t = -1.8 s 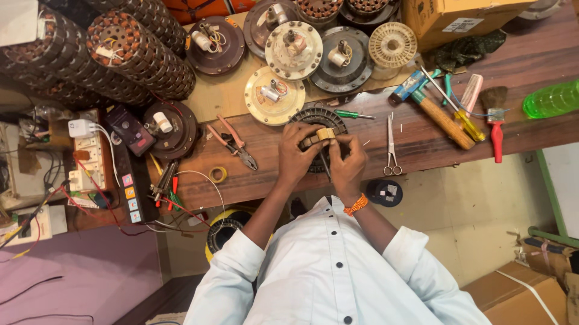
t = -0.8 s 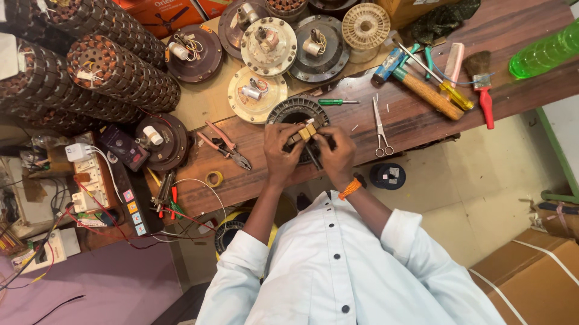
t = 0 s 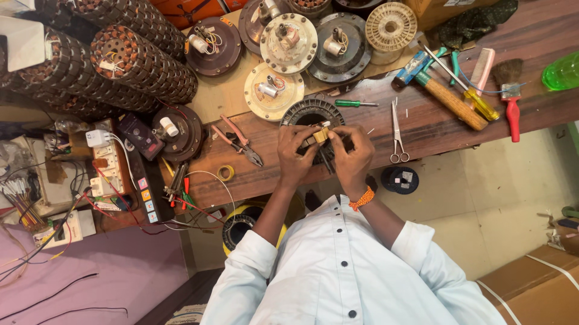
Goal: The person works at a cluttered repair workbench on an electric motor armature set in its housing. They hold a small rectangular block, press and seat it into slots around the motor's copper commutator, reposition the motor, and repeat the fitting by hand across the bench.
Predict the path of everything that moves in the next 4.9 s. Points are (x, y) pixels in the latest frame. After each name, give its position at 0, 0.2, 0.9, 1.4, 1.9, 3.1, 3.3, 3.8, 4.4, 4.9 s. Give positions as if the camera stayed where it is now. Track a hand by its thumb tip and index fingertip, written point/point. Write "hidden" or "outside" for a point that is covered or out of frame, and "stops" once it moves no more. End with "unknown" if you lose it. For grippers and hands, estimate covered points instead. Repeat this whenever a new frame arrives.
motor armature with shaft, copper windings and yellow tape: (316, 137) (315, 137) (312, 138) (320, 137) (325, 135) (330, 134) (331, 134) (331, 132) (326, 116) (327, 125)
left hand: (322, 144)/(317, 126) (322, 149)/(312, 122) (310, 156)/(296, 128) (328, 148)/(307, 122) (328, 142)/(306, 126) (332, 140)/(318, 132) (335, 141)/(319, 131) (342, 139)/(325, 121) (340, 117)/(317, 99) (337, 128)/(323, 107)
right hand: (331, 132)/(337, 130) (332, 131)/(335, 132) (334, 152)/(334, 143) (350, 163)/(347, 160) (344, 129)/(343, 126) (323, 104)/(323, 101) (326, 101)/(326, 99) (328, 100)/(329, 98) (329, 82)/(334, 84) (331, 78)/(335, 80)

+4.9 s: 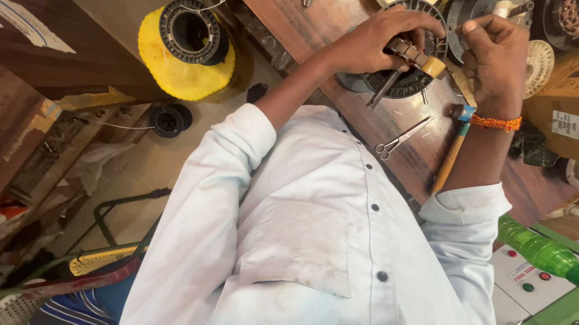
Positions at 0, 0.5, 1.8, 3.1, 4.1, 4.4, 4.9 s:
motor armature with shaft, copper windings and yellow tape: (413, 54) (412, 52) (404, 59) (390, 56) (387, 56) stops
left hand: (409, 68)/(442, 34) (405, 66)/(424, 38) (398, 71)/(413, 52) (379, 66)/(401, 48) (374, 64)/(401, 47) (371, 63)/(401, 47) (366, 67)/(407, 36)
right hand: (468, 24)/(466, 32) (441, 28)/(432, 36) (435, 55)/(436, 47) (410, 78)/(412, 74) (383, 90)/(386, 87) (376, 90)/(380, 85) (359, 81)/(361, 76)

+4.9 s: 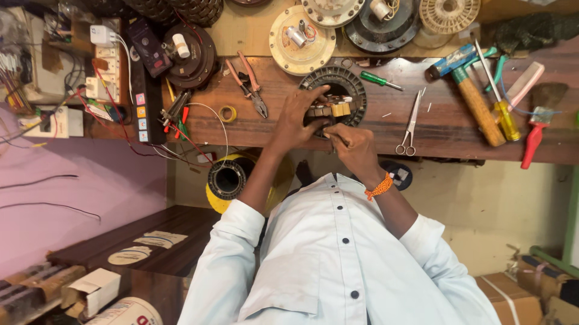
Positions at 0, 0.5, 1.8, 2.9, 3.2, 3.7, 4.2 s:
motor armature with shaft, copper windings and yellow tape: (329, 108) (338, 90) (342, 91) (330, 109) (325, 109) (322, 111) (319, 114)
left hand: (325, 122)/(328, 88) (325, 98)/(328, 75) (335, 109)/(332, 108) (312, 120)/(326, 94) (300, 117)/(307, 89) (297, 123)/(301, 103) (287, 145)/(280, 129)
right hand: (328, 133)/(327, 129) (333, 130)/(328, 126) (354, 78)/(357, 78) (363, 109)/(365, 111) (359, 120)/(360, 123) (357, 133)/(359, 133) (360, 148)/(359, 147)

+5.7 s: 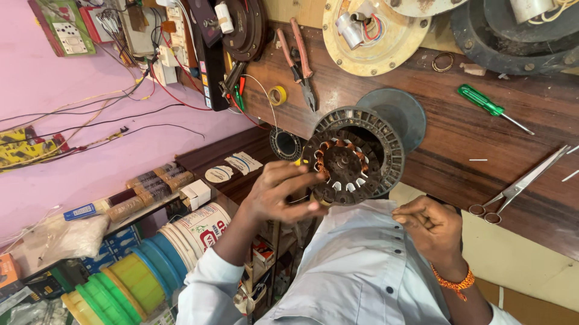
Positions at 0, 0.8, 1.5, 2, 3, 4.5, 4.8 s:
motor armature with shaft, copper windings and yellow tape: (341, 166) (337, 169) (338, 168) (338, 162) (339, 159) (338, 135) (337, 136)
left hand: (328, 210)/(320, 200) (324, 205)/(318, 202) (322, 205)/(317, 191) (324, 194)/(313, 188) (325, 184)/(333, 170) (325, 160)/(330, 142) (324, 158)/(328, 143)
right hand: (400, 216)/(401, 214) (389, 225)/(392, 222) (389, 230)/(387, 227) (337, 245)/(338, 241) (378, 194)/(378, 191) (317, 189)/(316, 187) (318, 183)/(318, 181)

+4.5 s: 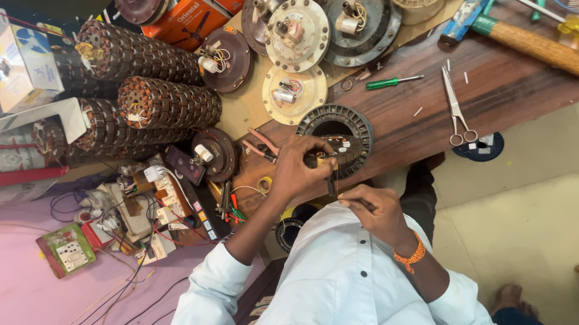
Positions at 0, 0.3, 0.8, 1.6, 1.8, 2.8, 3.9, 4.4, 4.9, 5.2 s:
motor armature with shaft, copper windings and yellow tape: (329, 152) (329, 153) (332, 153) (336, 153) (333, 154) (346, 135) (337, 149) (339, 154) stops
left hand: (332, 164)/(326, 152) (330, 163)/(325, 152) (332, 160)/(327, 151) (338, 165)/(336, 149) (335, 165)/(330, 148) (360, 153)/(359, 148) (343, 176)/(351, 152) (333, 174)/(322, 135) (331, 173)/(320, 135) (331, 168)/(329, 132)
right hand: (346, 201)/(344, 198) (344, 204)/(343, 201) (305, 216)/(303, 212) (312, 208)/(310, 203) (320, 210)/(317, 205) (359, 103)/(365, 101) (406, 106)/(407, 105) (410, 148)/(409, 149) (370, 204)/(370, 200) (354, 210)/(354, 206)

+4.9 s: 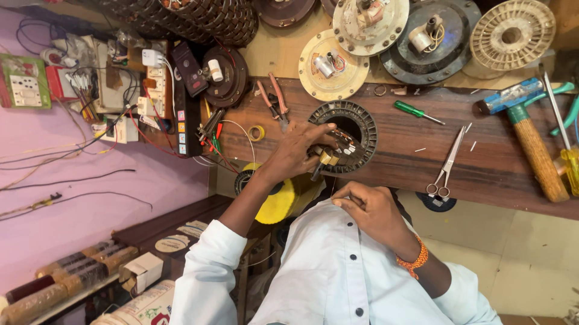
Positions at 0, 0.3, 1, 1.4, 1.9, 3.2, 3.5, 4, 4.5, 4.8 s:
motor armature with shaft, copper windings and yellow tape: (337, 149) (338, 150) (344, 139) (351, 136) (351, 134) (337, 148) stops
left hand: (319, 158)/(332, 122) (322, 154)/(342, 125) (346, 182)/(343, 173) (351, 158)/(346, 149) (350, 149)/(345, 145) (326, 177)/(326, 150) (324, 159)/(324, 141) (320, 174)/(306, 158) (330, 173)/(319, 156) (327, 181)/(313, 157)
right hand: (337, 202)/(338, 199) (322, 199)/(322, 196) (348, 200)/(348, 195) (374, 138)/(381, 138) (388, 110)/(393, 110) (402, 142)/(404, 145) (396, 148)/(397, 151) (414, 151)/(414, 153) (421, 155)/(421, 157) (423, 160)/(422, 159)

